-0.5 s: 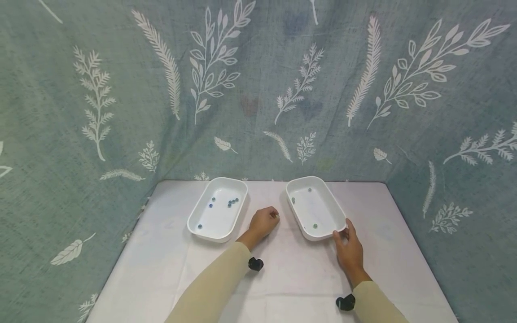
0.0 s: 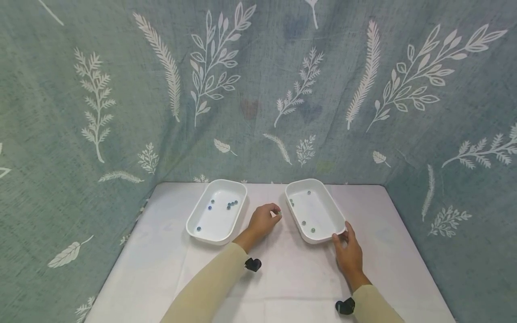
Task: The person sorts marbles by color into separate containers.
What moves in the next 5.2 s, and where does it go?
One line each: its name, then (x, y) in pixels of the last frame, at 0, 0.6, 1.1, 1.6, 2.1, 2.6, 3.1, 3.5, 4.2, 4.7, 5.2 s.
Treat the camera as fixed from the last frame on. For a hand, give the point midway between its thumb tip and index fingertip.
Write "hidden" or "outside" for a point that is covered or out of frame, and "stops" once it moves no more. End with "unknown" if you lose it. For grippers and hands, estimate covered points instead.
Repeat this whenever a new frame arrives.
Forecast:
green glass marble: (279, 213) (282, 203) (286, 201) (288, 199) (289, 199) (290, 198) (289, 197) hidden hidden hidden hidden
left hand: (271, 213) (274, 204) (278, 202) (279, 198) (280, 197) (281, 196) (280, 196) (280, 196) (264, 203) (256, 209) (256, 211)

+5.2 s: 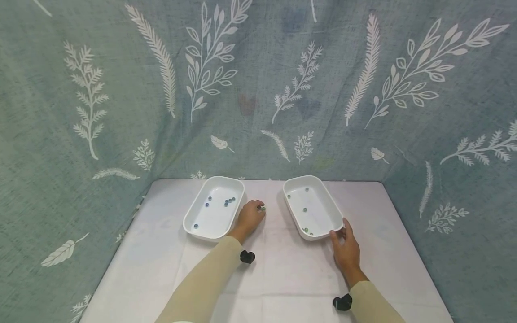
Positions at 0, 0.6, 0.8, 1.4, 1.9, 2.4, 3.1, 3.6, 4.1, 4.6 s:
green glass marble: (263, 208) (262, 209) (263, 209) (264, 211) (268, 211) (271, 211) (285, 215) (292, 221) (299, 224) (300, 224)
left hand: (254, 208) (254, 209) (254, 210) (256, 210) (259, 210) (263, 209) (277, 214) (285, 220) (290, 223) (292, 223)

